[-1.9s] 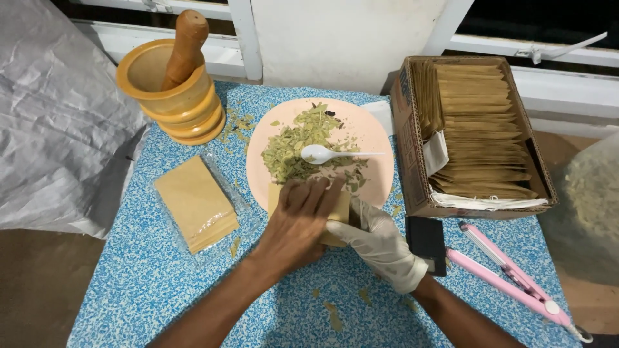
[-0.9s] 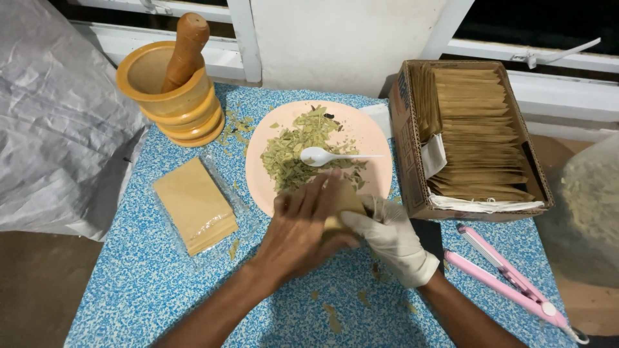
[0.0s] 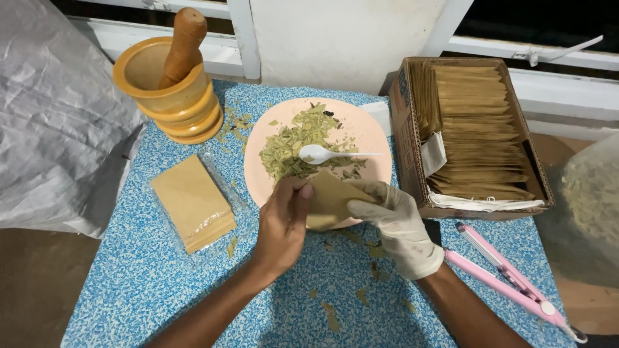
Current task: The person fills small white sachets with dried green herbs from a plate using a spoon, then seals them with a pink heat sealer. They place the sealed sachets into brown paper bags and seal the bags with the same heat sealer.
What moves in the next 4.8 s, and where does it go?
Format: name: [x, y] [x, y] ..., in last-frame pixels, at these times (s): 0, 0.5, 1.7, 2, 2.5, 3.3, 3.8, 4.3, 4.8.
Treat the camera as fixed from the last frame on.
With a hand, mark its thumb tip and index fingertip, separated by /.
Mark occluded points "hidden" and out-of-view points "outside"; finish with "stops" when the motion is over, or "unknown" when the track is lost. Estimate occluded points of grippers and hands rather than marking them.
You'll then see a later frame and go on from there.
brown paper bag: [327, 201] [331, 207] [337, 223] [334, 232] [333, 228] [329, 222] [327, 230] [332, 220] [328, 219]
left hand: [306, 191]/[315, 197] [317, 188]/[324, 196] [326, 201]/[322, 210] [333, 201]/[320, 215] [333, 200]/[329, 208] [325, 195]/[324, 204] [328, 202]/[329, 199] [326, 197]/[322, 200] [324, 192]/[319, 199]
right hand: [342, 207]/[347, 182] [336, 206]/[345, 210] [351, 204]/[347, 204] [362, 210]/[349, 201] [345, 208]/[343, 204] [341, 203]/[337, 206] [342, 212]/[337, 210] [353, 219]/[347, 212] [357, 217]/[350, 200]

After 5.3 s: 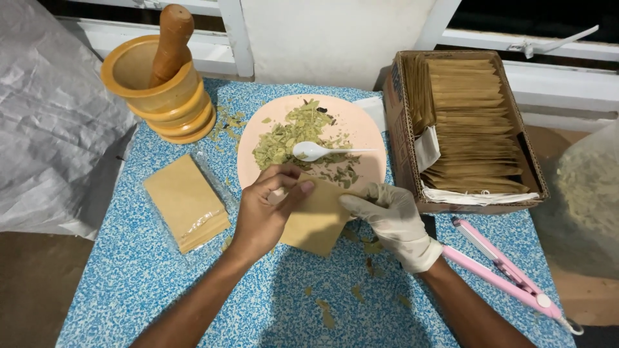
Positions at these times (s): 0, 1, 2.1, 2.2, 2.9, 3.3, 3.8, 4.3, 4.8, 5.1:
brown paper bag: [318, 215] [311, 217] [322, 202] [321, 203] [322, 206] [321, 204] stops
left hand: [312, 185]/[308, 194] [309, 189]/[308, 193] [352, 243]/[321, 169] [353, 246]/[321, 170] [346, 241]/[322, 172] [341, 237]/[317, 171] [338, 234]/[313, 165] stops
right hand: [337, 199]/[339, 196] [328, 206]/[341, 213] [335, 208]/[340, 197] [333, 211]/[339, 199] [335, 206]/[334, 200] [339, 207]/[339, 193] [402, 225]/[395, 207] [447, 258]/[443, 238] [446, 258]/[458, 225] [455, 272]/[484, 227]

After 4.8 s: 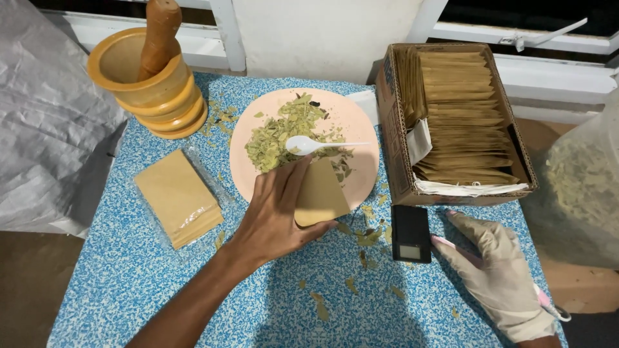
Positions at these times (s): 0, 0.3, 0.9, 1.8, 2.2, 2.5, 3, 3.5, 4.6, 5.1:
brown paper bag: [313, 195] [314, 194] [312, 194] [302, 179] [300, 180] [299, 181] [304, 187] [308, 192] stops
pink heat sealer: [486, 264] [483, 258] [478, 263] [352, 195] [343, 183] [331, 175] [334, 180] stops
left hand: [335, 229]/[309, 159] [335, 229]/[310, 158] [334, 228]/[306, 158] [330, 209]/[285, 144] [328, 211]/[283, 147] [326, 211]/[282, 147] [337, 215]/[294, 154] [340, 219]/[297, 157] stops
right hand: [439, 250]/[451, 217] [449, 264]/[477, 219] [462, 277]/[467, 236] [371, 202]/[371, 184] [375, 165]/[332, 157] [365, 168]/[329, 150] [324, 213]/[347, 189] [331, 198]/[350, 188] [329, 201]/[343, 193] [324, 202]/[344, 190]

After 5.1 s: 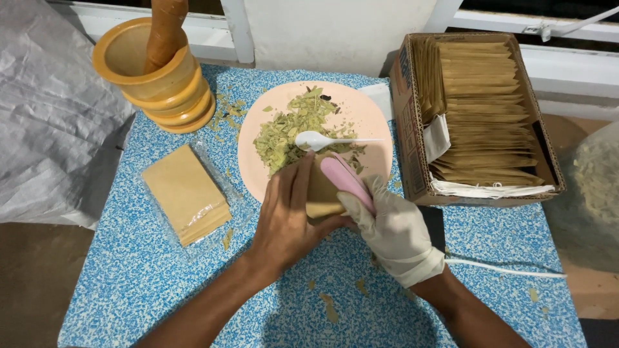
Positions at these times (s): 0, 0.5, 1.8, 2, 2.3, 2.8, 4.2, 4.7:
brown paper bag: [318, 190] [329, 208] [329, 206] [329, 205] [329, 205] [330, 206] stops
pink heat sealer: [352, 187] [362, 194] stops
left hand: [350, 223]/[308, 157] [315, 191]/[319, 178] [315, 185]/[320, 184] [315, 186]/[320, 185] [314, 186]/[318, 189] [315, 188]/[319, 191] stops
right hand: [335, 201]/[355, 189] [362, 200]/[374, 206] [355, 210]/[366, 202] [350, 203]/[367, 201] [354, 200]/[371, 201] [355, 201]/[371, 200] [352, 207]/[374, 205] [352, 204]/[375, 203]

